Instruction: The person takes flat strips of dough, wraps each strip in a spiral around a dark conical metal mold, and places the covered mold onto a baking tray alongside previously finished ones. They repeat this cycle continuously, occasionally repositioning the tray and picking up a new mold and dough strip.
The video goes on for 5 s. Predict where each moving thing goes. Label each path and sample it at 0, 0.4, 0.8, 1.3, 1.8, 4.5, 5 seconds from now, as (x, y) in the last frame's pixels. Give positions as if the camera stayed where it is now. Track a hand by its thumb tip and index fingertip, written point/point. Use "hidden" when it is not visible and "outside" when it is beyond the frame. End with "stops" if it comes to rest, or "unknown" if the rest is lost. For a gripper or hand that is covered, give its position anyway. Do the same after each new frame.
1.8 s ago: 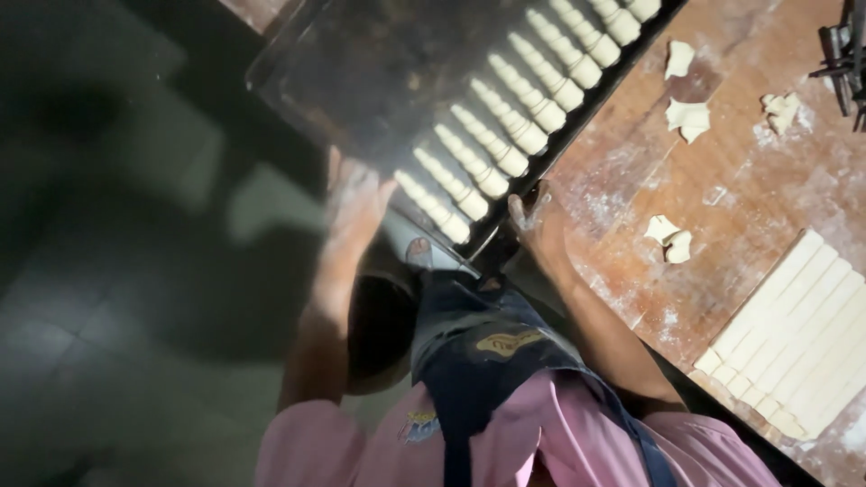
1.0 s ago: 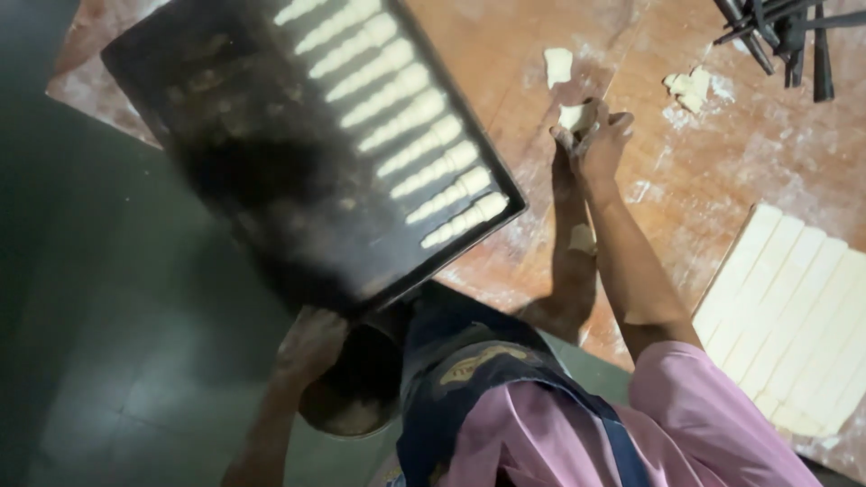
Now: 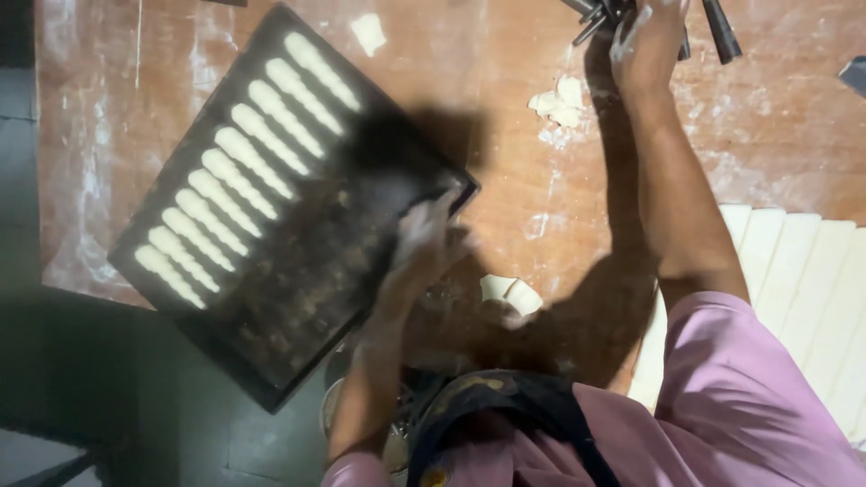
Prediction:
dark baking tray: (291, 206) (281, 213) (267, 205) (223, 277) stops
short flat dough piece: (510, 294) (510, 294) (510, 294) (450, 283) (486, 217) (450, 230) (450, 230)
dark conical metal mold: hidden hidden (522, 163) (379, 333) (418, 335) (370, 341) (369, 335)
left hand: (473, 249)/(446, 212) (351, 345)/(339, 339) (401, 304)/(386, 299) (409, 343)/(396, 317) (424, 338)/(430, 307) (374, 350)/(373, 339) (374, 346)/(372, 337)
right hand: (641, 1)/outside (625, 2)/(628, 7) (519, 193)/(520, 175) (448, 290)/(446, 277) (525, 241)/(527, 232) unknown

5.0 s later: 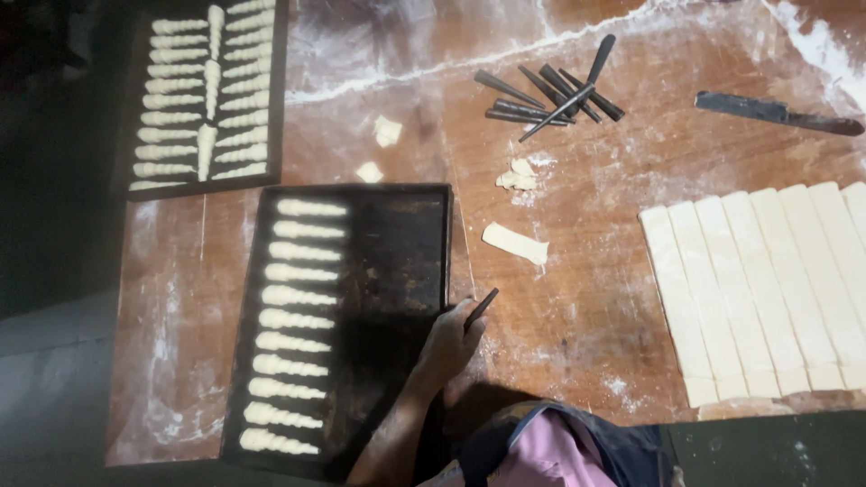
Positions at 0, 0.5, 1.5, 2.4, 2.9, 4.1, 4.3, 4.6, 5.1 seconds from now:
dark conical metal mold: (478, 311) (478, 313) (506, 378) (549, 370) (520, 381) (456, 379) (478, 376) (509, 371) (560, 363)
long dough strip: (677, 308) (677, 308) (679, 309) (710, 300) (583, 337) (733, 314) (713, 328) (719, 346) (704, 357)
left hand: (483, 318)/(480, 316) (485, 319)/(481, 316) (526, 378)/(512, 360) (579, 368)/(587, 359) (541, 376)/(553, 354) (487, 382)/(487, 377) (529, 392)/(514, 376) (575, 373)/(570, 364) (557, 369)/(550, 360)

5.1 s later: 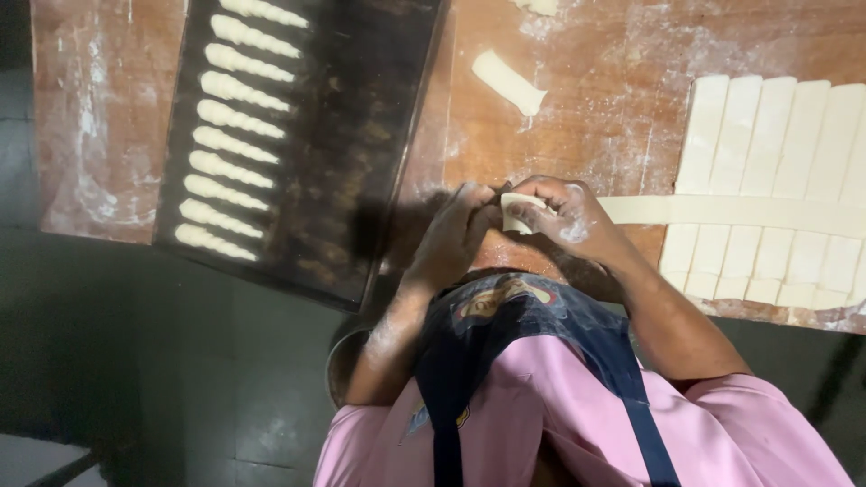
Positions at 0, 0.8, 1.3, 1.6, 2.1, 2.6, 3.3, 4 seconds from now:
dark conical metal mold: (498, 206) (515, 211) (526, 190) (493, 183) (414, 142) (486, 132) (526, 126) (542, 113)
long dough strip: (643, 210) (648, 215) (684, 224) (671, 201) (549, 209) (565, 189) (553, 95) (564, 88)
left hand: (492, 211)/(489, 201) (507, 187)/(520, 213) (521, 222)/(526, 207) (489, 182)/(507, 194) (420, 177)/(412, 162) (486, 171)/(472, 164) (499, 175)/(496, 178) (499, 166)/(506, 178)
right hand: (517, 208)/(512, 205) (525, 199)/(524, 191) (523, 179)/(522, 167) (498, 143)/(494, 123) (409, 122)/(403, 101) (489, 122)/(488, 97) (517, 128)/(516, 97) (522, 126)/(519, 103)

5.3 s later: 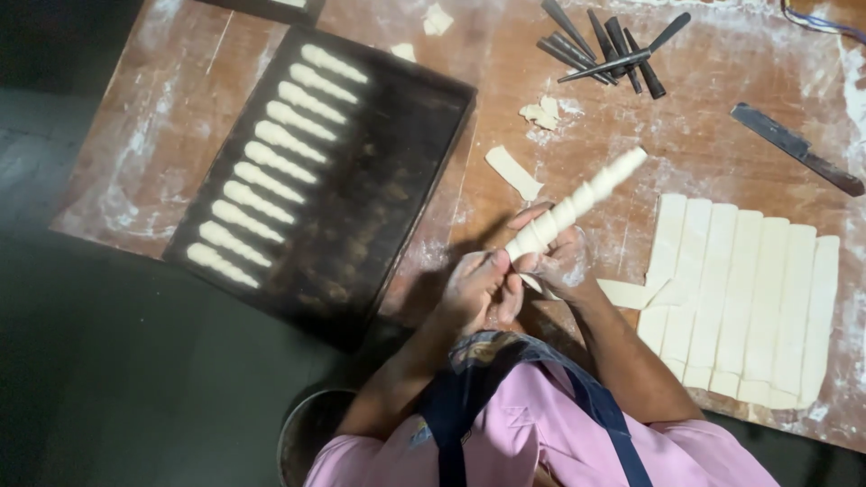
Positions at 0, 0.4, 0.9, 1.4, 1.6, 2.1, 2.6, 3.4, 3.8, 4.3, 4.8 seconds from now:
dark conical metal mold: (568, 211) (572, 215) (554, 221) (556, 230) (545, 238) (482, 232) (448, 219) (447, 226) (445, 207) (388, 128) (393, 99)
long dough strip: (568, 211) (572, 215) (554, 221) (556, 230) (545, 238) (483, 236) (448, 219) (447, 226) (445, 207) (388, 128) (393, 99)
left hand: (508, 260)/(511, 279) (515, 260)/(512, 265) (516, 267)/(503, 245) (480, 241)/(481, 273) (474, 243)/(481, 267) (491, 271)/(498, 247) (474, 262)/(472, 241) (478, 264)/(485, 225) (434, 221)/(413, 179) (352, 116)/(355, 115) (366, 93)/(368, 90)
right hand: (521, 259)/(519, 225) (537, 256)/(526, 222) (541, 239)/(515, 231) (508, 269)/(506, 234) (505, 273)/(499, 253) (499, 279)/(503, 275) (518, 252)/(521, 241) (522, 241)/(503, 223) (503, 237)/(503, 224) (436, 147)/(439, 131) (445, 118)/(445, 114)

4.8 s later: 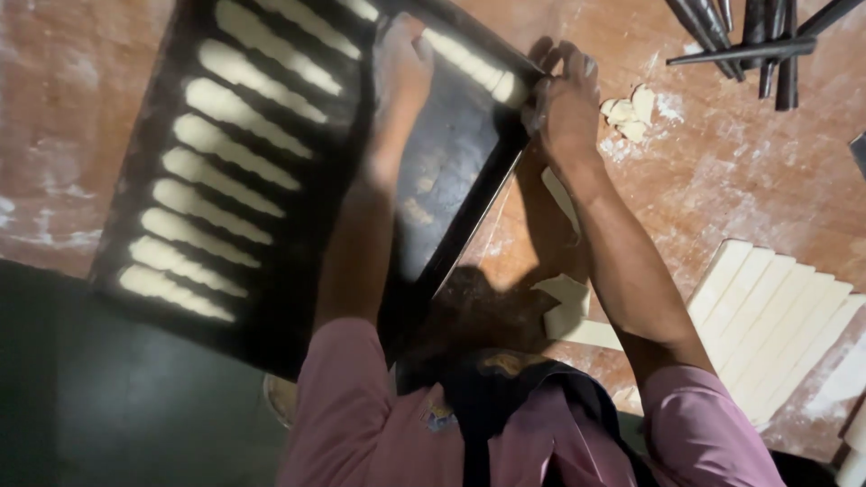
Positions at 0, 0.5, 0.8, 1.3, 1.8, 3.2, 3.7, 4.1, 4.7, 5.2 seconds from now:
dark conical metal mold: (463, 61) (498, 66) stops
long dough strip: (463, 61) (498, 66) stops
dark conical metal mold: hidden hidden hidden (564, 294) (540, 331) (646, 484) outside outside outside outside
torn dough strip: (582, 329) (582, 329) (582, 329) (582, 329) (592, 317) (624, 306) (680, 300) (705, 302) (703, 319) (685, 307)
left hand: (418, 39)/(420, 30) (413, 40)/(415, 17) (414, 52)/(405, 29) (570, 271)/(578, 247) (541, 345)/(545, 322) outside/(642, 472) outside outside outside outside
right hand: (538, 109)/(539, 102) (584, 92)/(583, 67) (697, 15)/(707, 6) (578, 317)/(573, 304) (599, 324)/(606, 313) (679, 465)/(693, 429) outside/(722, 438) outside/(742, 455) outside/(731, 477) outside/(696, 444)

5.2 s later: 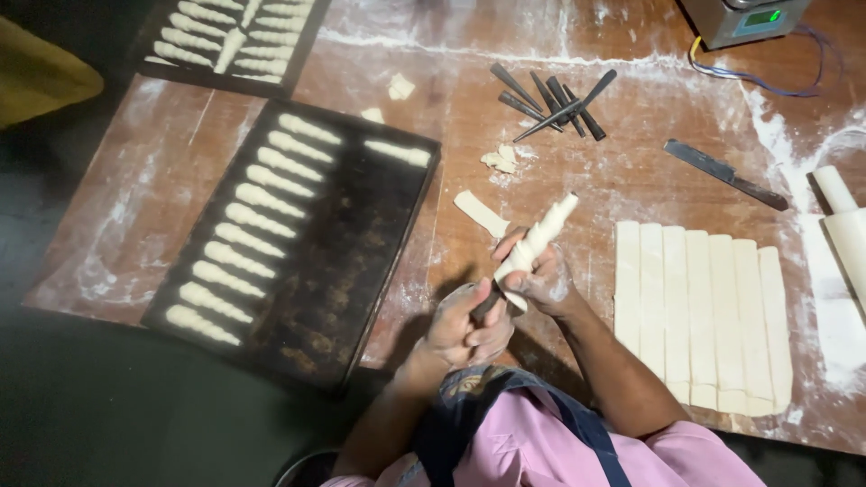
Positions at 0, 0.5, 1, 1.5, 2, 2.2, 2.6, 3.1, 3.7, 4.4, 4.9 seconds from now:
dark conical metal mold: (522, 257) (537, 245) (549, 251) (549, 244) (549, 245) (557, 252) (549, 248) (518, 258) (457, 266) (437, 263) (428, 250)
torn dough strip: (534, 242) (544, 238) (548, 248) (545, 243) (545, 244) (552, 251) (544, 246) (515, 256) (455, 267) (437, 258) (429, 245)
left hand: (490, 287)/(502, 315) (481, 276)/(489, 289) (479, 279)/(497, 308) (500, 291)/(496, 287) (489, 286)/(489, 287) (489, 278)/(496, 293) (495, 286)/(489, 286) (457, 277)/(469, 283) (476, 307)/(473, 279) (469, 298)/(462, 272) (460, 277)/(452, 248)
right hand: (509, 274)/(504, 252) (508, 271)/(507, 249) (503, 290)/(501, 259) (519, 286)/(507, 260) (520, 283)/(505, 261) (511, 278)/(500, 257) (517, 281)/(501, 260) (487, 303)/(482, 286) (480, 308)/(487, 302) (471, 295)/(466, 260) (489, 293)/(494, 263)

